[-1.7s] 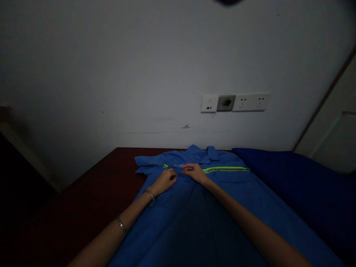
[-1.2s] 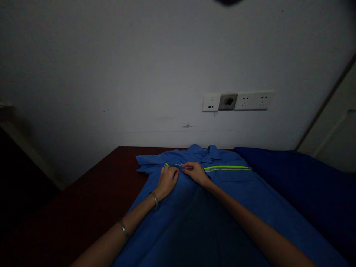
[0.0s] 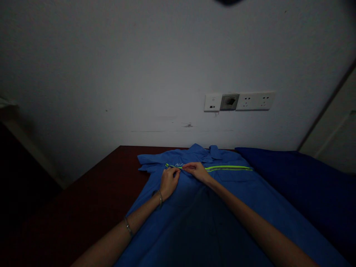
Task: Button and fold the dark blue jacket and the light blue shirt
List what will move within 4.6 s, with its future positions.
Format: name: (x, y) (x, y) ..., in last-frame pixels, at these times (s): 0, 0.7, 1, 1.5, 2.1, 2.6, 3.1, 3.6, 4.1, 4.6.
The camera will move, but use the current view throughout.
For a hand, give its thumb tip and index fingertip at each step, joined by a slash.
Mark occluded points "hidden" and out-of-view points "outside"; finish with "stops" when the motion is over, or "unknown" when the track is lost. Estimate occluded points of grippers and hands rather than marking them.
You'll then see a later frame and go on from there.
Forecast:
left hand: (179, 171)/(182, 172) (178, 172)/(174, 172) (178, 171)/(174, 171) (178, 170)/(174, 170) (178, 169)/(175, 169) (178, 170)/(178, 170) (180, 173)/(180, 170) (179, 173)/(180, 171) (177, 172)/(180, 173) (180, 173)/(180, 175)
right hand: (183, 169)/(182, 168) (182, 172)/(181, 171) (183, 172)/(179, 173) (182, 172)/(178, 173) (183, 167)/(186, 171) (181, 171)/(183, 173) (181, 172)/(183, 175) stops

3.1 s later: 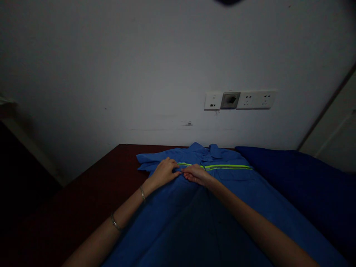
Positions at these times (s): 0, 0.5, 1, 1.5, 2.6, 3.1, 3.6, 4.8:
light blue shirt with neon stripe: (207, 204) (207, 204) (206, 205) (206, 206) (207, 204) (208, 211) (210, 212) (208, 202)
left hand: (180, 171)/(179, 169) (178, 171)/(179, 170) (176, 171)/(179, 171) (179, 171)/(180, 174) (175, 166)/(177, 169) (173, 166)/(174, 171) (192, 164)/(191, 167) (238, 177)/(241, 175)
right hand: (180, 170)/(183, 173) (181, 170)/(182, 174) (180, 170)/(183, 174) (181, 172)/(183, 175) (181, 168)/(182, 171) (210, 161)/(210, 165) (240, 176)/(235, 174) (248, 170)/(243, 167)

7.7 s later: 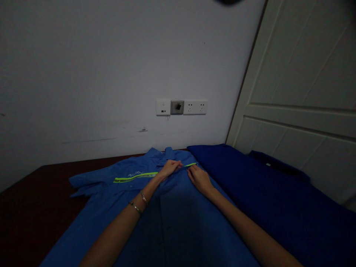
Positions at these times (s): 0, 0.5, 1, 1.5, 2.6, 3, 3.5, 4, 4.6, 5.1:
left hand: (182, 162)/(183, 167) (183, 170)/(185, 171) (184, 170)/(186, 171) (184, 170)/(186, 170) (185, 163)/(180, 171) (184, 172)/(185, 172) stops

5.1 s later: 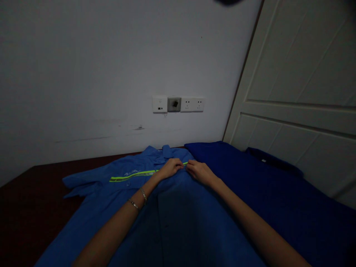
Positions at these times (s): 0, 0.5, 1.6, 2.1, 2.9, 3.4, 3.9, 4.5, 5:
light blue shirt with neon stripe: (162, 209) (163, 210) (162, 212) (163, 212) (163, 212) (163, 214) (161, 219) (162, 223) (163, 219)
left hand: (182, 167)/(184, 169) (182, 168)/(184, 170) (182, 171)/(185, 171) (183, 171)/(183, 169) (181, 172)/(178, 169) (180, 164)/(178, 161) (154, 175)/(155, 176) (154, 199)/(157, 192) (154, 202)/(157, 195)
right hand: (188, 169)/(188, 171) (189, 172)/(188, 174) (185, 171)/(186, 168) (185, 172)/(185, 169) (185, 172)/(184, 169) (187, 171)/(185, 169) (188, 172)/(185, 170) (156, 198)/(158, 191) (167, 195)/(167, 196)

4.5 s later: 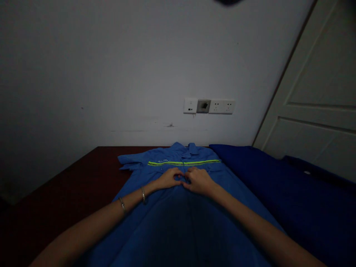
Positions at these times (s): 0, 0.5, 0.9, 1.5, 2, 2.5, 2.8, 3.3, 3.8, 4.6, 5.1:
left hand: (183, 183)/(185, 178) (183, 185)/(185, 181) (183, 184)/(184, 181) (184, 183)/(183, 182) (186, 180)/(188, 178) (187, 177)/(188, 175) (187, 179)/(189, 178) (188, 178)/(189, 178) (187, 178)/(190, 179) (186, 174)/(184, 173) (184, 181)/(184, 174)
right hand: (185, 181)/(186, 177) (194, 182)/(194, 184) (194, 177)/(191, 177) (194, 177)/(193, 174) (195, 174)/(191, 173) (193, 174)/(190, 172) (193, 176)/(189, 173) (193, 177)/(189, 174) (192, 178)/(188, 176) (191, 180)/(186, 177) (193, 177)/(189, 170)

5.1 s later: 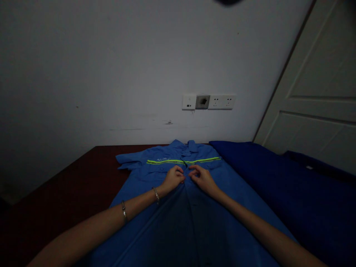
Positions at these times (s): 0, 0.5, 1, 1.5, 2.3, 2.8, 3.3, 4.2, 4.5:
left hand: (184, 179)/(183, 173) (184, 180)/(186, 177) (188, 177)/(190, 177) (188, 176)/(189, 176) (188, 177)/(189, 177) (187, 174)/(188, 179) (186, 177)/(189, 177) (187, 178)/(188, 177) (184, 176)/(189, 173)
right hand: (192, 176)/(188, 168) (191, 176)/(184, 166) (192, 175)/(186, 167) (193, 170)/(190, 168) (190, 173)/(190, 176) stops

